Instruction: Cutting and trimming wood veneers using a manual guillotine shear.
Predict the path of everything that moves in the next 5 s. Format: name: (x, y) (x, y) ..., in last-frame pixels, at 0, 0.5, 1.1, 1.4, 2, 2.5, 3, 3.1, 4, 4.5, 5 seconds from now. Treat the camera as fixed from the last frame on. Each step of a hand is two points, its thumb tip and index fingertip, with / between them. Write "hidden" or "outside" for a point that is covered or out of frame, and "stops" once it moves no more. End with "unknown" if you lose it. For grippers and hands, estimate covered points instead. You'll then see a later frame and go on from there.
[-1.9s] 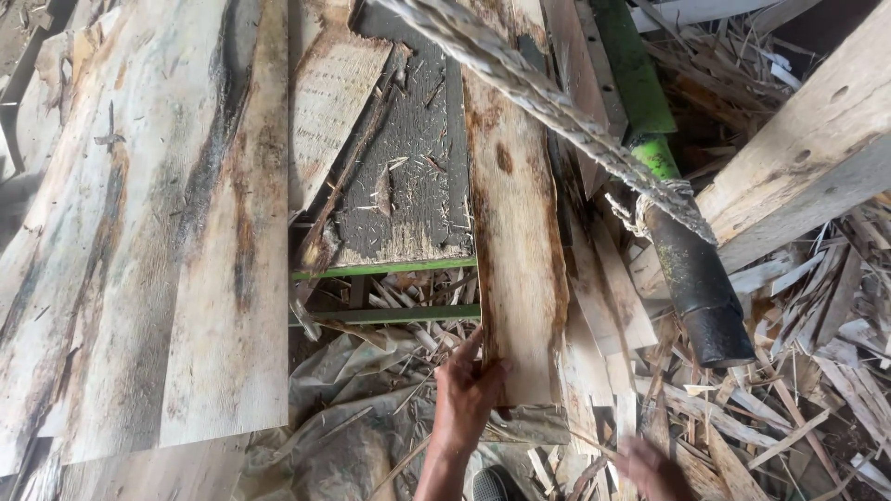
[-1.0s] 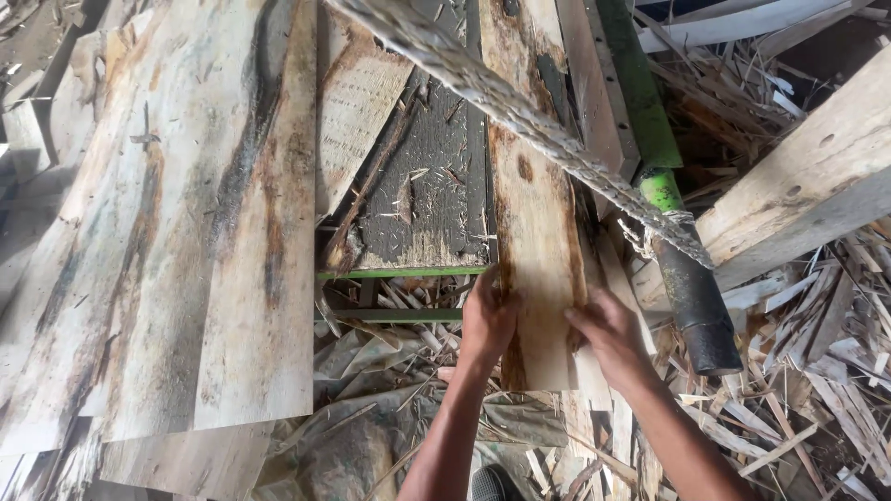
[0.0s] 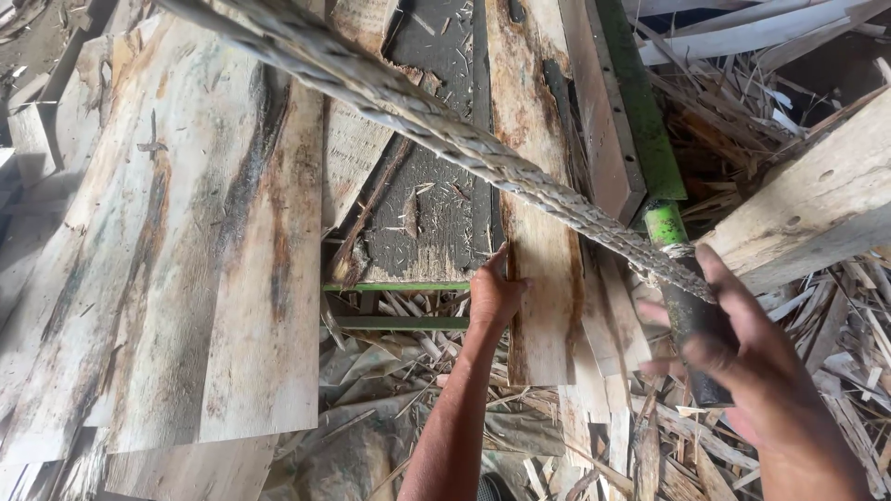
narrow knotty veneer strip: (536, 174) (537, 161) (537, 156) (558, 122) (554, 175) (554, 183) (551, 181) (551, 179) (556, 156) (572, 127) (573, 110)
green guillotine blade lever with black handle: (657, 188) (655, 184) (647, 199) (702, 147) (678, 195) (670, 190) (667, 196) (667, 195) (667, 207) (699, 181) (702, 175)
left hand: (531, 283)/(505, 240) (530, 282)/(505, 239) (525, 316)/(505, 281) (537, 282)/(516, 230) (537, 309)/(503, 262) (540, 312)/(506, 267) (539, 314)/(508, 269) (540, 314)/(508, 269) (551, 321)/(521, 276) (559, 356)/(534, 319) (569, 342)/(553, 297)
right hand: (704, 320)/(698, 250) (667, 343)/(689, 253) (656, 346)/(689, 266) (720, 331)/(754, 222) (714, 358)/(692, 280) (708, 356)/(692, 285) (705, 359)/(693, 291) (700, 360)/(688, 290) (688, 370)/(688, 299) (700, 371)/(752, 277) (715, 360)/(742, 287)

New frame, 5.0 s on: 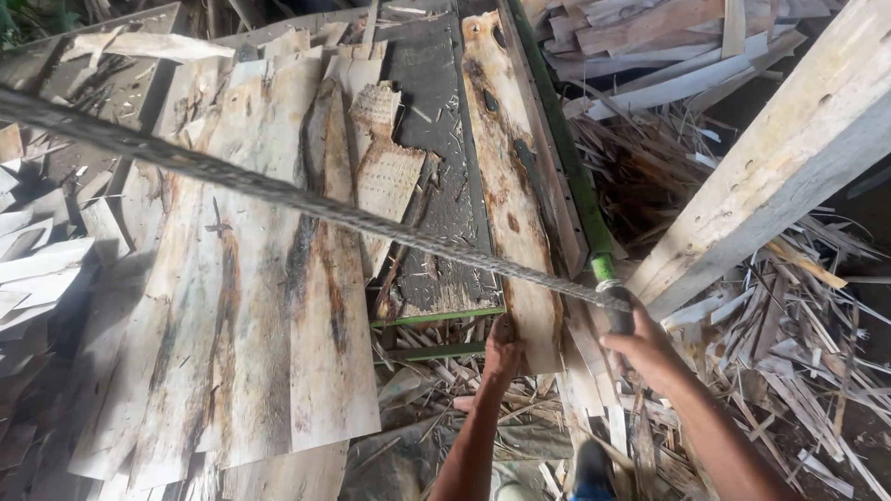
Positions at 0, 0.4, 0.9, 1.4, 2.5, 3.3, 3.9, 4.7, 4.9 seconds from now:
narrow knotty veneer strip: (510, 181) (509, 180) (507, 217) (522, 221) (525, 217) (532, 218) (514, 207) (526, 198) (523, 183)
green guillotine blade lever with black handle: (590, 223) (585, 217) (595, 200) (587, 208) (586, 222) (589, 214) (582, 202) (591, 218) (590, 226)
left hand: (525, 343)/(512, 312) (522, 328)/(514, 317) (521, 388)/(504, 363) (547, 369)/(540, 356) (546, 342)/(529, 322) (539, 363)/(534, 344) (539, 352)/(524, 335) (543, 313)/(523, 296) (542, 286)/(528, 269)
right hand: (600, 339)/(617, 293) (591, 345)/(601, 304) (621, 324)/(620, 285) (613, 326)/(611, 292) (615, 333)/(621, 308) (614, 324)/(621, 299) (623, 321)/(624, 314) (613, 319)/(626, 308) (613, 331)/(634, 313)

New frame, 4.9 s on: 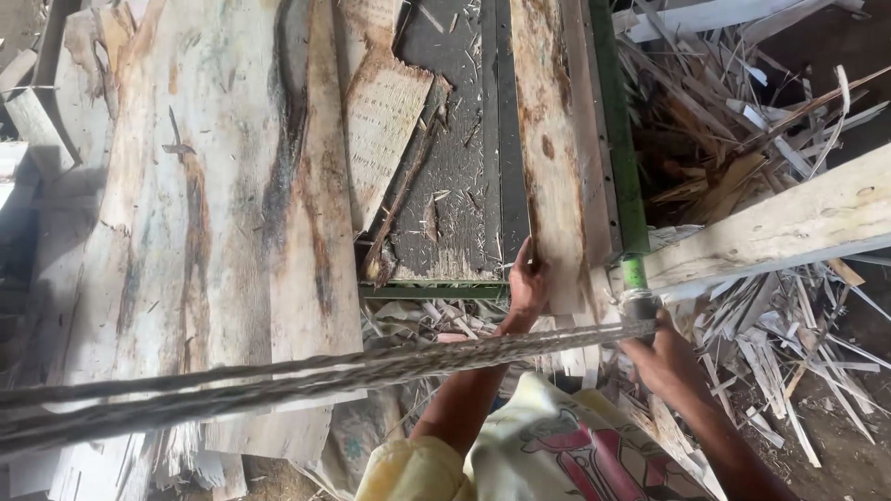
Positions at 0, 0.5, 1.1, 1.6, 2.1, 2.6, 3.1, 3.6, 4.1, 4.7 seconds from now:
narrow knotty veneer strip: (548, 132) (561, 132) (540, 132) (536, 176) (532, 210) (521, 182) (495, 188) (414, 269) (338, 307) (139, 413)
green guillotine blade lever with black handle: (626, 216) (617, 232) (627, 220) (640, 222) (649, 223) stops
left hand: (548, 261)/(535, 236) (556, 260)/(544, 231) (525, 275)/(514, 247) (512, 329)/(510, 324) (511, 350)/(511, 341) (495, 347)/(496, 337) (459, 353)/(460, 334) outside/(336, 483) (251, 409)/(271, 378) outside
right hand: (623, 338)/(648, 316) (609, 345)/(623, 329) (625, 343)/(646, 326) (631, 331)/(648, 318) (564, 351)/(564, 322) (532, 366)/(528, 343) (536, 378)/(533, 366) (462, 266)/(440, 228) (347, 400)/(332, 363) (498, 344)/(501, 302)

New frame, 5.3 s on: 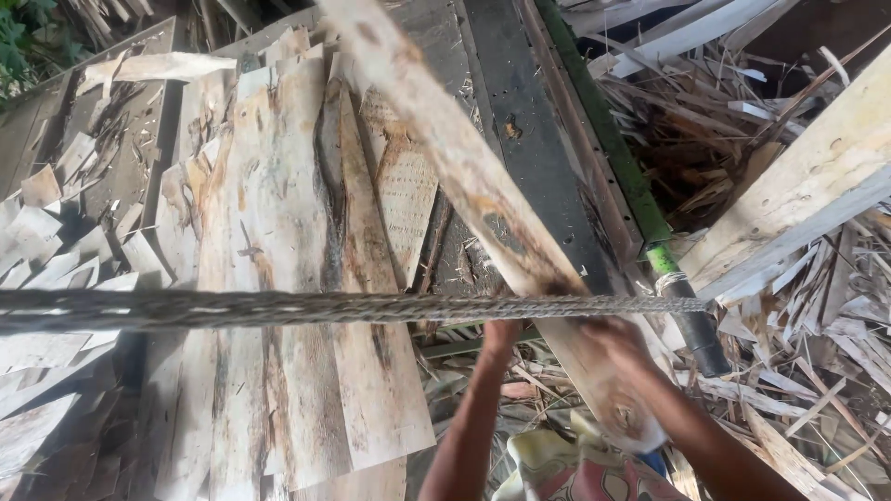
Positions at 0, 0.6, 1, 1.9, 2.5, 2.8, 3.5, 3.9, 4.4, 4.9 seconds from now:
narrow knotty veneer strip: (462, 174) (544, 181) (548, 159) (560, 182) (537, 174) (530, 159) (530, 184) (514, 207) (516, 273) (390, 293)
left hand: (514, 294)/(510, 280) (588, 372)/(587, 357) (593, 318)/(599, 312) (590, 294)/(581, 284) (565, 283)/(564, 278) (546, 296)/(543, 283) (554, 349)/(561, 343) (516, 287)/(530, 281) (494, 289)/(501, 279) (370, 383)/(368, 365)
right hand: (585, 330)/(587, 324) (703, 321)/(673, 319) (661, 341)/(670, 307) (694, 318)/(695, 295) (660, 329)/(670, 307) (658, 325)/(668, 309) (577, 395)/(578, 379) (614, 465)/(620, 448) unknown

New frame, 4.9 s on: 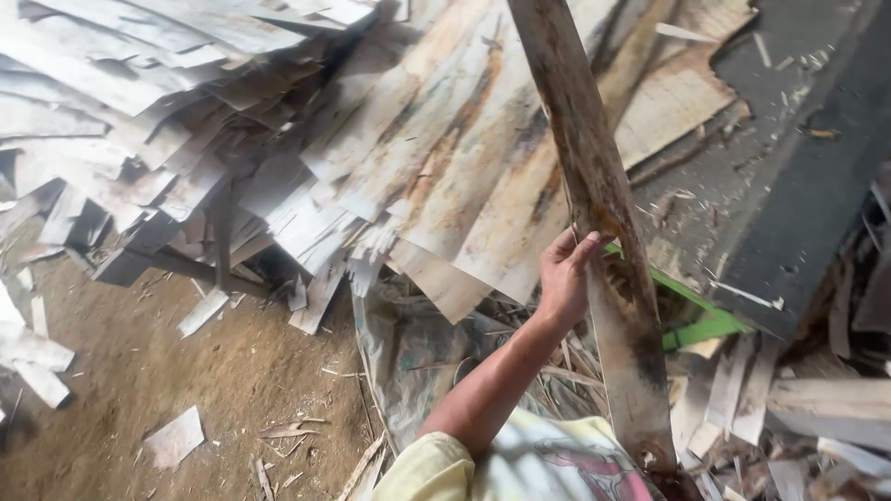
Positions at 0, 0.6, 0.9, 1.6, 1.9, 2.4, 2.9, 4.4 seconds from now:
narrow knotty veneer strip: (594, 195) (311, 83) (154, 35) stops
wide veneer sheet with dark streaks: (494, 139) (494, 139) (494, 139) (527, 129) (526, 128) (543, 129) (552, 137) (599, 98)
left hand: (593, 234)/(600, 221) (214, 61)/(210, 75) (319, 178)/(310, 181) (440, 277)/(438, 291) (422, 256)/(429, 264) (433, 250)/(443, 257) (387, 219)/(371, 197) (450, 198)/(454, 197)
right hand: (651, 474)/(653, 456) (434, 158)/(442, 136) (362, 205)/(359, 195) (513, 310)/(541, 301) (515, 308)/(543, 305) (559, 294)/(567, 284) (566, 295)/(578, 287) (571, 135)/(600, 128)

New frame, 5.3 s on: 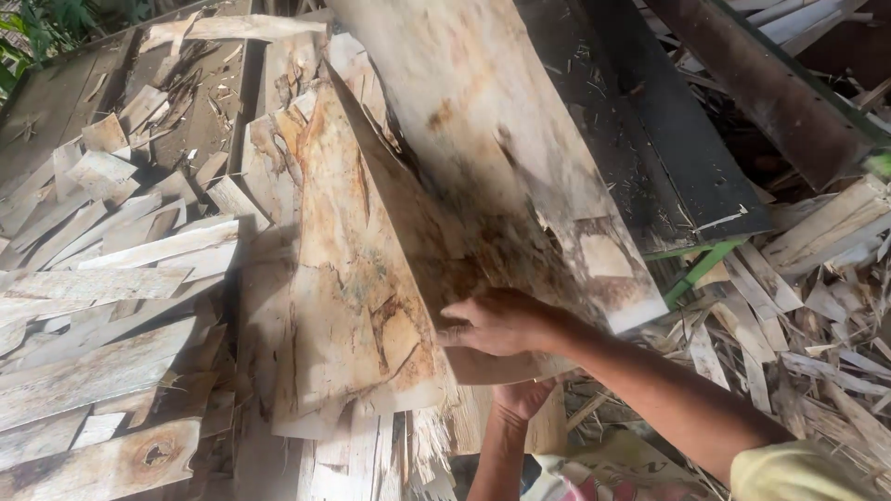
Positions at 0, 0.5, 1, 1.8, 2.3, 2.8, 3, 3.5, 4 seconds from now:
green guillotine blade lever with black handle: (807, 104) (807, 104) (807, 104) (807, 104) (807, 104) (853, 115) (846, 112) (799, 138) (787, 143)
wide veneer sheet with dark streaks: (487, 181) (474, 204) (516, 178) (610, 158) (656, 124) (636, 112) (626, 106) (624, 105) (611, 120)
left hand: (507, 332)/(551, 321) (496, 390)/(509, 370) (519, 352)/(517, 342) (634, 341)/(618, 333) (685, 296)/(670, 291) (653, 264)/(645, 264) (642, 242)/(646, 248) (635, 218)/(629, 220) (630, 222)/(623, 224)
right hand: (454, 335)/(459, 317) (649, 324)/(666, 312) (657, 267)/(657, 247) (775, 296)/(782, 292) (811, 258)/(790, 253) outside outside/(885, 178) (857, 226)/(852, 186) (841, 223)/(833, 197)

